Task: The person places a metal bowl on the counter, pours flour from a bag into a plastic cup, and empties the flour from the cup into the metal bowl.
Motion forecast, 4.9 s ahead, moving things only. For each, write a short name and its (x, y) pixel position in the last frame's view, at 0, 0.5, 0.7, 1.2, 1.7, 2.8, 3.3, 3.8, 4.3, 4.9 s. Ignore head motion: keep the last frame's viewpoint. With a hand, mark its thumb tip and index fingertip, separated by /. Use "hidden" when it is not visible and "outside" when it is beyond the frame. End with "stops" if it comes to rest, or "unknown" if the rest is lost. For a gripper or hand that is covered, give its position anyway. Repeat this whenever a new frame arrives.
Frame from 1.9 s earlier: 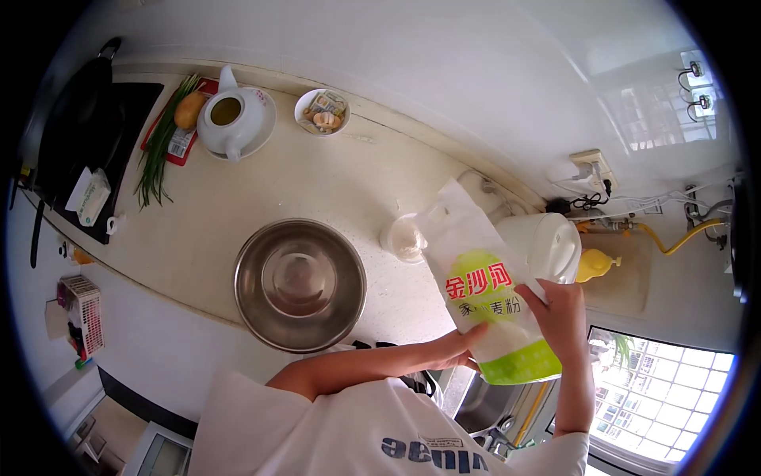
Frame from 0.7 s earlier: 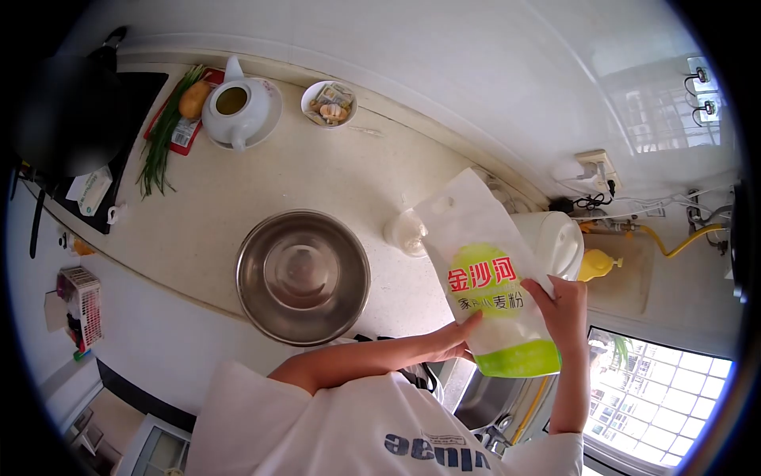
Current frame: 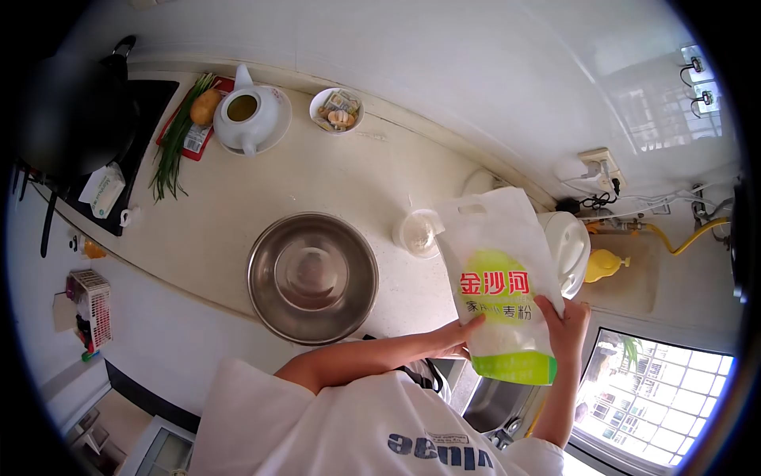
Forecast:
white and green flour bag: (499, 286) (499, 293) (500, 288) (486, 299) (465, 305) (538, 288) (488, 156) (442, 120) (464, 119) (464, 119)
translucent plastic cup: (417, 233) (417, 233) (417, 233) (417, 233) (417, 233) (427, 233) (410, 251) (409, 241) (544, 244) (686, 282)
left hand: (483, 313)/(491, 321) (445, 283)/(468, 293) (440, 262)/(474, 271) (442, 250)/(479, 256) (455, 272)/(481, 286) (425, 260)/(440, 206) (412, 271)/(425, 223) (412, 264)/(424, 217) (551, 317)/(609, 218) unknown
right hand: (538, 298)/(544, 308) (541, 332)/(544, 337) (542, 342)/(548, 342) (529, 346)/(528, 348) (500, 341)/(495, 343) (633, 302)/(634, 298) (587, 132)/(582, 130) (532, 98)/(541, 77) (523, 330)/(568, 224) (651, 418)/(706, 283)

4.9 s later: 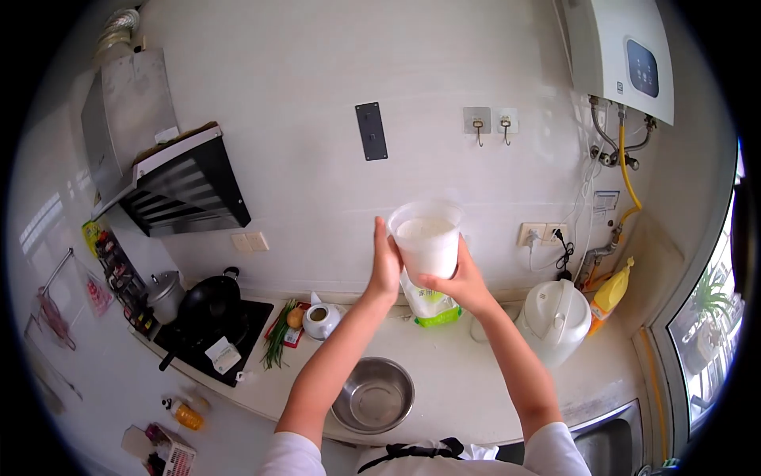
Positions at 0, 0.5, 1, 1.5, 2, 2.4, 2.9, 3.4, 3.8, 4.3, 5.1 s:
translucent plastic cup: (427, 242) (393, 293) (367, 350) (383, 377) (388, 379) (385, 381) (377, 375) (385, 373) (394, 376) (399, 375) (385, 372)
left hand: (374, 214)/(412, 215) (332, 295)/(361, 276) (323, 351)/(343, 337) (320, 391)/(315, 388) (338, 406)/(345, 404) stops
right hand: (422, 276)/(436, 229) (430, 281)/(406, 267) (398, 335)/(372, 336) (409, 355)/(398, 362) (406, 367)/(402, 370) (400, 370)/(399, 371) (392, 362)/(391, 361) (400, 362)/(399, 361) (408, 367)/(410, 365) (411, 367)/(413, 363) (394, 364)/(396, 357)

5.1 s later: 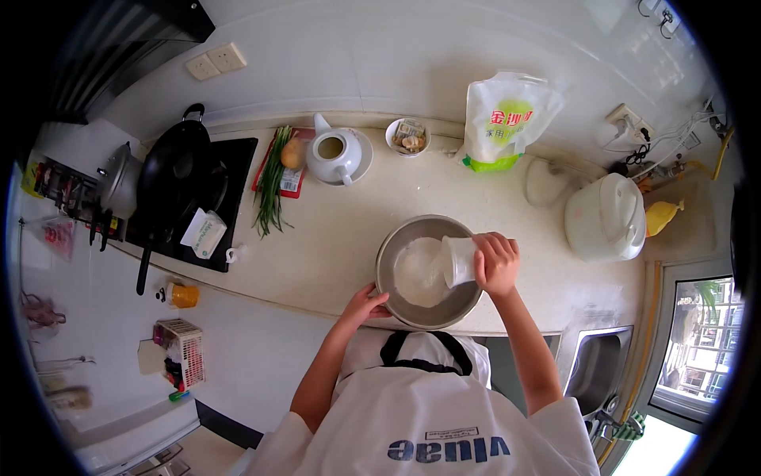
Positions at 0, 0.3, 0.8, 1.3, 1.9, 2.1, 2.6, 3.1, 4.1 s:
translucent plastic cup: (460, 261) (469, 267) (474, 273) (449, 266) (453, 274) (467, 270) (475, 271) (447, 268) (484, 265)
left hand: (387, 293)/(384, 282) (386, 292)/(384, 282) (386, 291)/(387, 284) (386, 291)/(387, 288) (386, 292)/(387, 287) (386, 292)/(388, 287) (386, 291)/(388, 289) (386, 292)/(388, 287) (403, 309)/(403, 298)
right hand: (476, 252)/(476, 239) (482, 260)/(483, 247) (490, 264)/(492, 250) (463, 257)/(464, 242) (469, 259)/(466, 245) (488, 256)/(485, 242) (498, 258)/(496, 243) (465, 253)/(461, 239) (513, 250)/(494, 241)

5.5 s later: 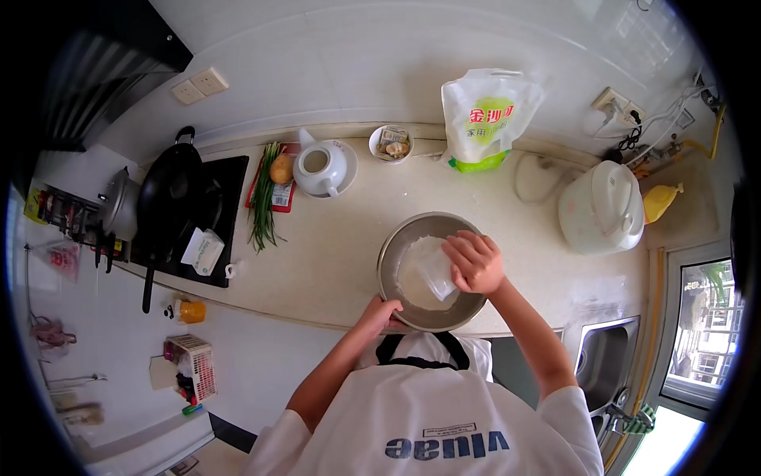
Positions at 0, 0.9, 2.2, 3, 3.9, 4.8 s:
translucent plastic cup: (439, 273) (450, 265) (460, 265) (501, 263) (546, 261) (476, 262)
metal bowl: (433, 271) (436, 271) (437, 269) (434, 267) (431, 248) (442, 270)
left hand: (399, 305)/(403, 298) (403, 304)/(405, 295) (406, 302)/(407, 293) (397, 297)/(398, 289) (389, 274)/(390, 269) (403, 289)/(404, 288)
right hand: (461, 257)/(454, 239) (466, 260)/(460, 244) (486, 254)/(480, 240) (509, 260)/(512, 250) (551, 261)/(549, 243) (493, 260)/(489, 245)

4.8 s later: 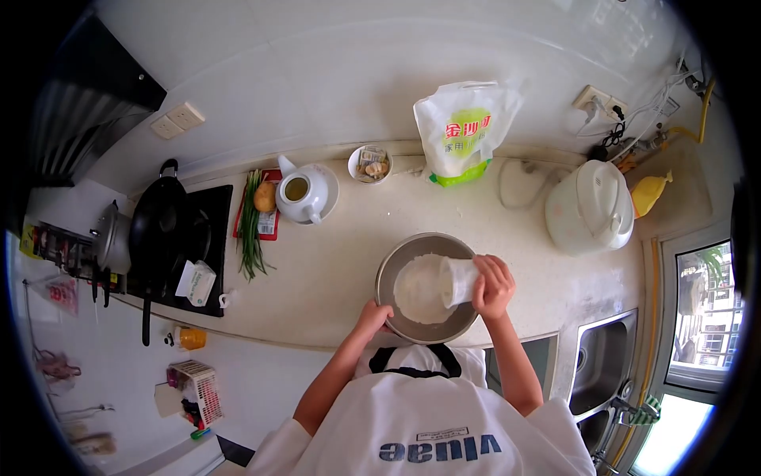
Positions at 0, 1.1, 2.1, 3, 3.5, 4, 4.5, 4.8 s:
translucent plastic cup: (459, 282) (449, 287) (466, 285) (474, 274) (468, 264) (496, 263) (482, 275) (470, 268)
metal bowl: (429, 288) (428, 288) (427, 287) (425, 267) (428, 267) (428, 269) (421, 272) (421, 272)
left hand: (391, 310)/(393, 308) (391, 311)/(393, 310) (391, 312)/(392, 311) (388, 303)/(389, 299) (394, 302)/(395, 298) (395, 302)/(395, 299) (406, 304)/(372, 268) (471, 298)/(460, 251)
right hand: (477, 279)/(472, 264) (477, 272)/(470, 259) (468, 273)/(456, 262) (508, 266)/(501, 244) (486, 263)/(480, 245) (505, 261)/(501, 249) (495, 269)/(483, 255) (499, 261)/(492, 246)

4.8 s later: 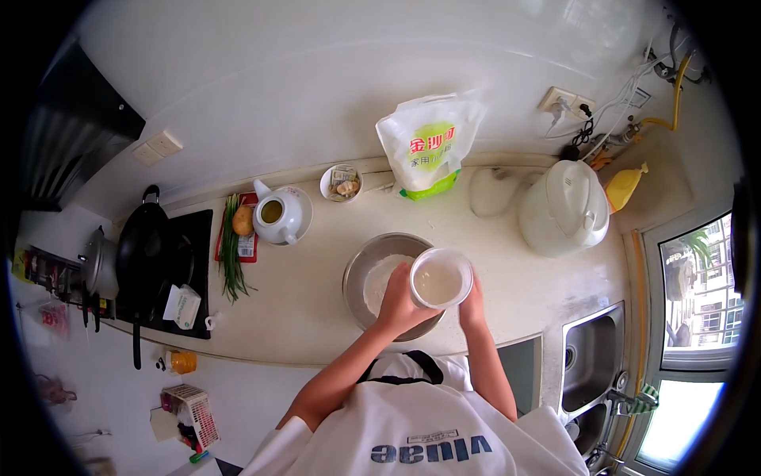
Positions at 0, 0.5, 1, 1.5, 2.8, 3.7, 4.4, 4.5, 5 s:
translucent plastic cup: (440, 278) (487, 255) (488, 261) (484, 259) (468, 210) (488, 261) (400, 274) (394, 273) (401, 264)
metal bowl: (391, 286) (391, 286) (391, 286) (391, 286) (398, 287) (366, 304) (387, 287) stops
left hand: (442, 307)/(428, 262) (461, 297)/(441, 247) (362, 306)/(330, 279) (360, 309)/(324, 283) (372, 323)/(376, 312) (333, 333)/(339, 330) (359, 318)/(363, 315) stops
right hand: (468, 269)/(461, 255) (476, 275)/(512, 230) (476, 274)/(505, 246) (474, 271)/(502, 243) (475, 234)/(481, 163) (482, 279)/(510, 233) (411, 297)/(379, 260) (401, 290)/(368, 265) (398, 294)/(364, 272)

